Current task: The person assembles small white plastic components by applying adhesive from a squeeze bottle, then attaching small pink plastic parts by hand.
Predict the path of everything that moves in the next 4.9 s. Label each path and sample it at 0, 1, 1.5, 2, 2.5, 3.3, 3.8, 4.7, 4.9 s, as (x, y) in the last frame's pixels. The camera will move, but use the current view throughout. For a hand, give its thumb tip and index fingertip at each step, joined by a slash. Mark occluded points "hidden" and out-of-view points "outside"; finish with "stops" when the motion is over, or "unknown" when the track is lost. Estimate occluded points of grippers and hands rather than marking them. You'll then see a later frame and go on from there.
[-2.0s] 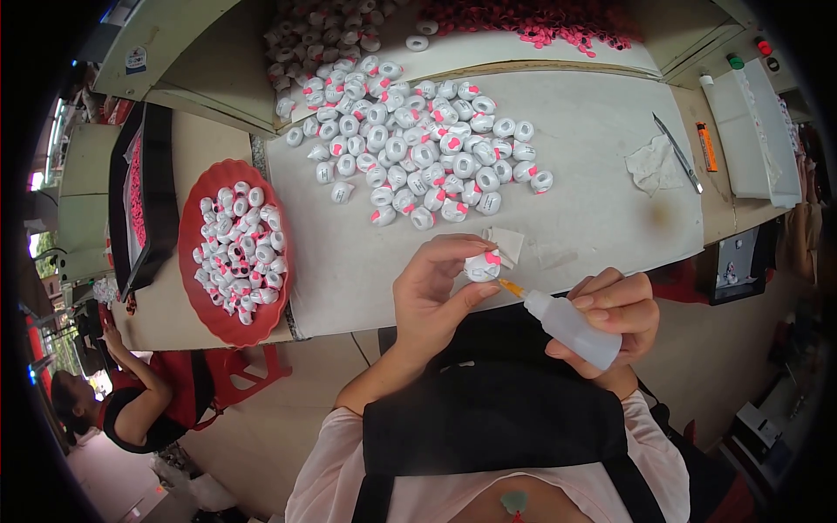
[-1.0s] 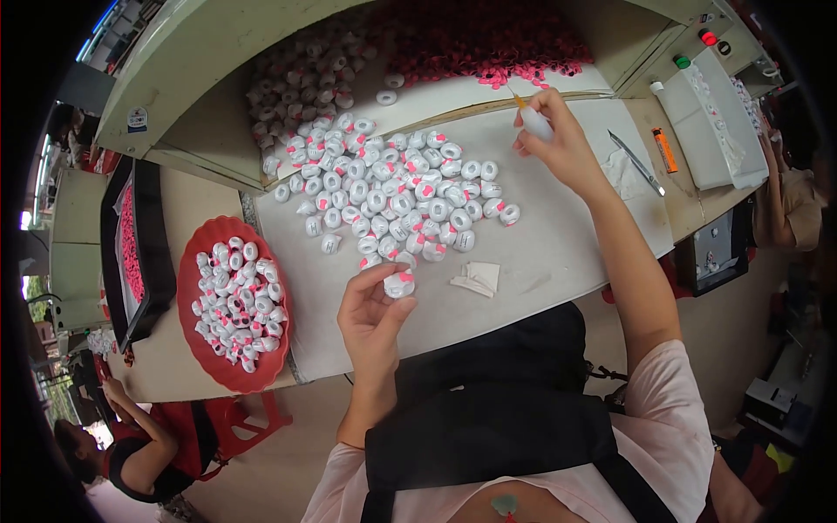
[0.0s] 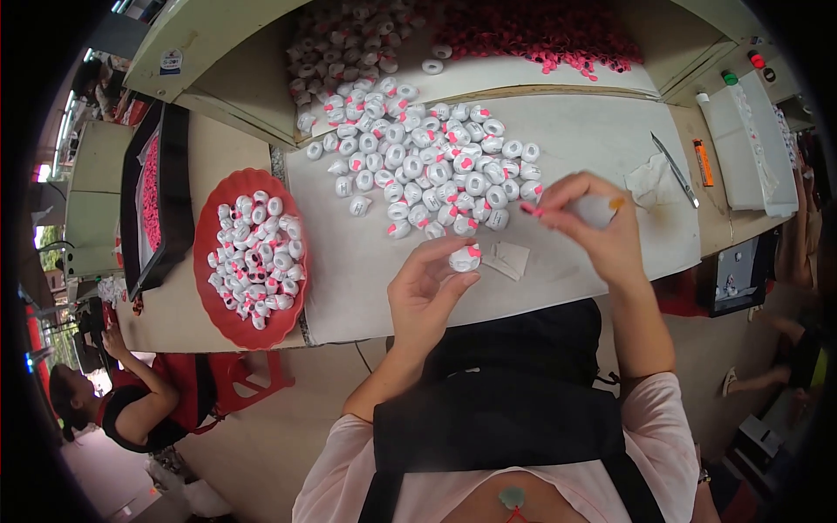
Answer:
translucent glue squeeze bottle: (595, 211) (544, 287) (547, 285) (546, 292) (553, 264) (603, 307) (575, 333) (570, 334) (565, 334)
white plastic component with pink mark: (464, 259) (500, 286) (504, 284) (501, 299) hidden hidden hidden hidden hidden
small pink plastic part: (531, 209) (500, 295) (505, 293) hidden hidden hidden hidden hidden hidden
white plastic component with pink mark: (399, 229) (399, 229) (399, 229) (399, 229) (399, 227) (482, 268) (491, 270) stops
left hand: (473, 277)/(461, 241) (496, 304)/(497, 277) (498, 301)/(502, 277) (495, 312)/(497, 290) (397, 244)/(388, 222) (485, 287)/(472, 248) (494, 292)/(479, 249) (497, 295)/(486, 256) (497, 294)/(492, 258)
right hand: (546, 211)/(548, 202) (505, 308)/(502, 269) (507, 301)/(500, 273) (505, 310)/(499, 276) (547, 283)/(551, 231) (573, 329)/(618, 291) (540, 352)/(591, 323) (531, 352)/(582, 322) (530, 354)/(578, 323)

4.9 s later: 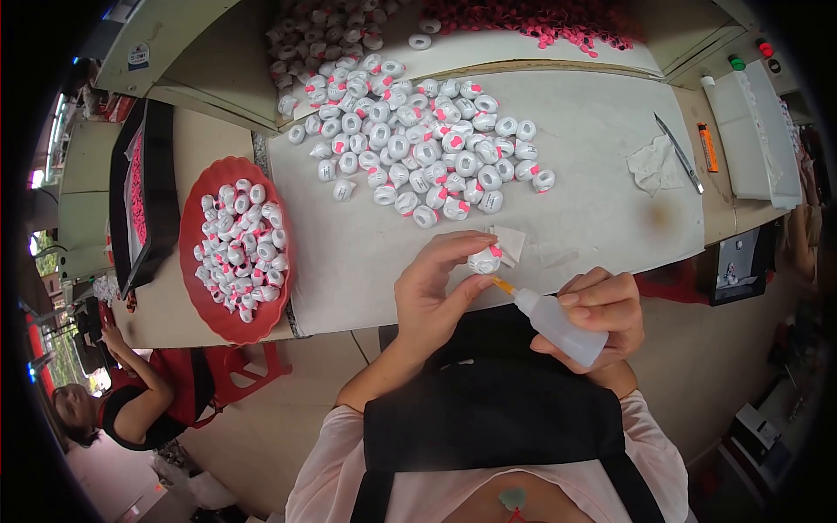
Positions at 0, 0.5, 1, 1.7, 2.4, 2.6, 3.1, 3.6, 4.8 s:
translucent glue squeeze bottle: (562, 327) (594, 206) (488, 39) (565, 253) (548, 274) (538, 277) (533, 255) (493, 240) (465, 261)
white plastic component with pink mark: (485, 259) (413, 235) (396, 255) (468, 247) (485, 267) (491, 283) (487, 260) (448, 265) (415, 299)
small pink plastic part: hidden hidden hidden (501, 261) (485, 278) (491, 294) (488, 270) hidden hidden
left hand: (489, 282)/(483, 243) (424, 260)/(408, 217) (405, 273)/(387, 234) (471, 265)/(463, 228) (481, 287)/(484, 255) (483, 299)/(488, 274) (473, 282)/(481, 258) (430, 313)/(429, 288) (414, 367)/(406, 339)
right hand: (525, 347)/(577, 316) (562, 215)/(584, 180) (496, 51)/(492, 33) (521, 258)/(523, 249) (505, 291)/(512, 260) (495, 302)/(493, 268) (489, 282)/(486, 252) (461, 270)/(454, 235) (426, 300)/(416, 265)

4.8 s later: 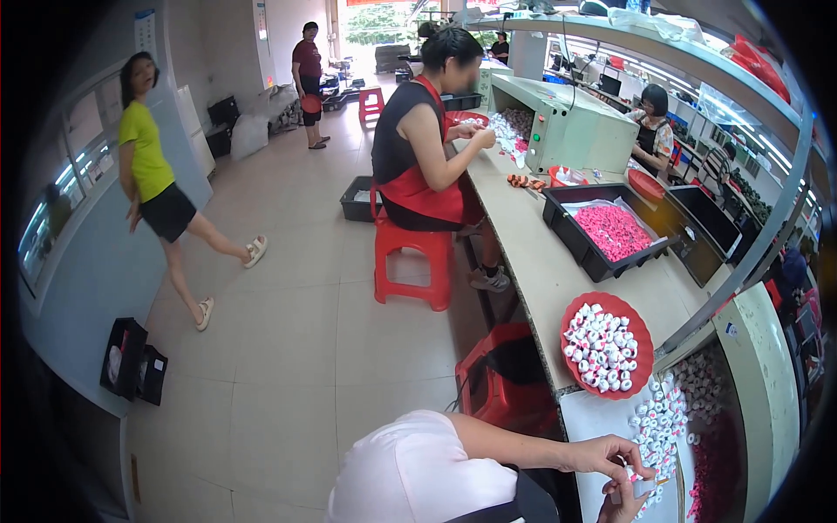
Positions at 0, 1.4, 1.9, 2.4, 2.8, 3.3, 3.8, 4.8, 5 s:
translucent glue squeeze bottle: (643, 488) (662, 481) (660, 490) (630, 520) outside outside outside outside outside
white plastic component with pink mark: (633, 473) (653, 470) (651, 475) (625, 508) (614, 515) (630, 457) hidden hidden hidden
left hand: (625, 480)/(632, 474) (657, 472)/(660, 467) (650, 480)/(657, 475) (622, 508)/(628, 506) (617, 515)/(623, 514) (626, 463)/(634, 457) (639, 407)/(635, 394) (693, 474)/(728, 451) (686, 494)/(715, 453)
right hand: (620, 478)/(630, 470) (642, 479)/(651, 470) (643, 484)/(650, 477) (617, 513)/(622, 506) outside/(608, 517) (617, 517)/(625, 509) outside/(612, 521) (621, 521)/(633, 522) (621, 519)/(634, 522)

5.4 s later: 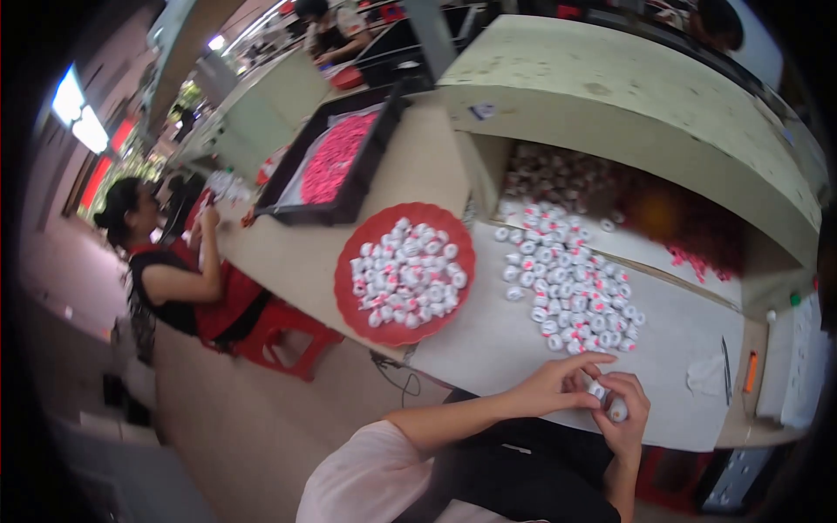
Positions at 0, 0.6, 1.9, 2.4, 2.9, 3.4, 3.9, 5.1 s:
translucent glue squeeze bottle: (617, 409) (636, 392) (627, 434) (625, 439) (620, 440) (672, 408) hidden (662, 395)
white plastic component with pink mark: (596, 390) (589, 376) (591, 384) (590, 384) (593, 391) (577, 362) (564, 359) (611, 347)
left hand: (592, 402)/(609, 363) (590, 390)/(599, 375) (585, 400)/(593, 371) (584, 400)/(593, 372) (586, 405)/(599, 380) (575, 378)/(584, 352) (560, 372)/(568, 341) (610, 357)/(612, 323)
right hand: (593, 406)/(605, 386) (621, 403)/(642, 370) (600, 439)/(639, 428) (596, 445)/(635, 434) (593, 446)/(632, 435) (655, 405)/(679, 390) (645, 235)/(643, 239) (650, 395)/(649, 393)

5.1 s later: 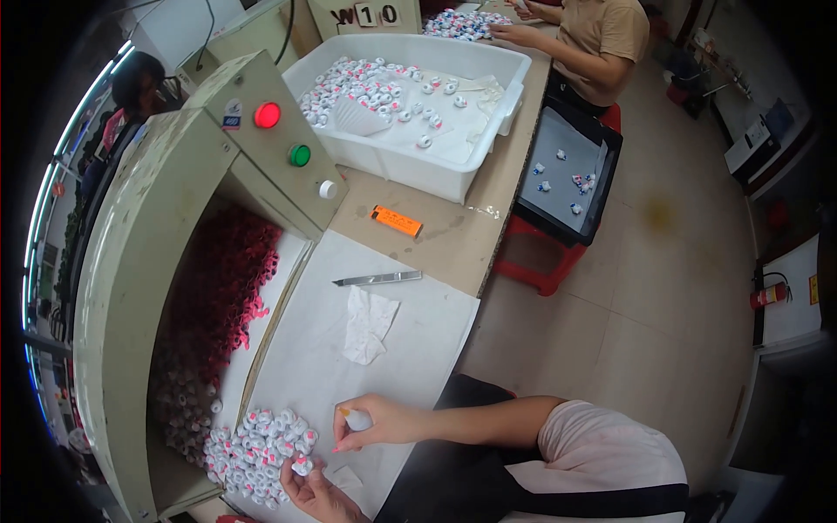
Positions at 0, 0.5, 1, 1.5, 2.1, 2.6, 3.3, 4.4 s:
translucent glue squeeze bottle: (357, 420) (368, 462) (358, 474) (359, 487) (355, 480) (358, 477) (356, 480) (355, 489)
white plastic component with pink mark: (302, 465) (332, 481) (338, 491) (338, 498) (345, 496) (345, 491) (345, 491) (344, 508)
small pink plastic part: (336, 451) (349, 490) (344, 496) (344, 503) (350, 501) (351, 496) (349, 495) hidden
left hand: (309, 472)/(281, 459) (343, 490)/(318, 479) (354, 496)/(331, 488) (349, 507)/(331, 495) (353, 507)/(341, 494) (353, 502)/(339, 489) (353, 499)/(339, 485) (350, 513)/(340, 502)
right hand: (345, 449)/(347, 443) (355, 487)/(354, 481) (348, 491)/(348, 486) (355, 506)/(336, 486) (355, 502)/(339, 490) (354, 496)/(341, 483) (353, 497)/(340, 487) (352, 515)/(343, 505)

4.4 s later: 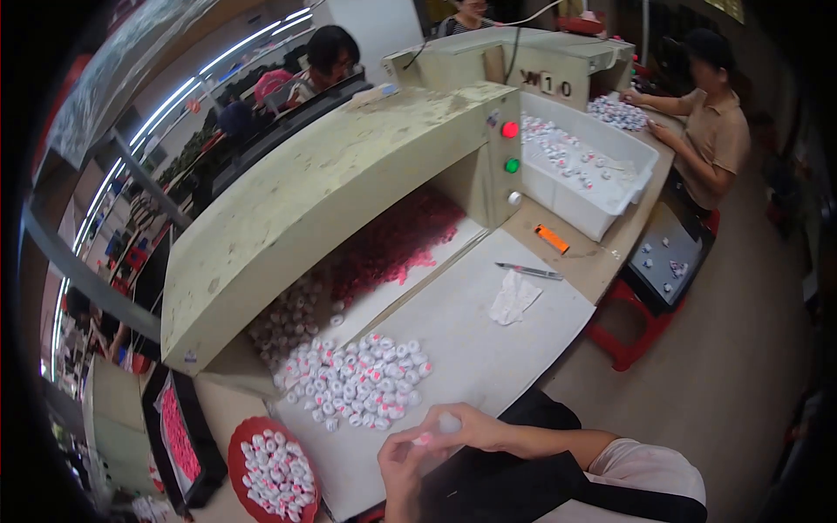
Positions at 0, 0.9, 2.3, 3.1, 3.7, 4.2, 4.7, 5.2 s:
translucent glue squeeze bottle: (449, 422) (493, 394) (482, 402) (475, 416) (475, 428) (472, 431) (472, 434) (437, 330)
white plastic component with pink mark: (336, 320) (332, 321) (417, 384) (409, 422) (417, 423) (421, 424) (426, 422) (372, 427)
left hand: (423, 447)/(418, 436) (342, 330)/(333, 316) (418, 396)/(414, 378) (421, 432)/(404, 411) (428, 434)/(410, 412) (432, 434)/(416, 412) (435, 432)/(419, 412) (382, 435)/(360, 414)
right hand: (430, 446)/(425, 435) (473, 403)/(466, 387) (483, 414)/(467, 391) (465, 435)/(479, 403) (463, 450)/(476, 420) (461, 452)/(473, 421) (462, 455)/(471, 425) (433, 346)/(430, 327)

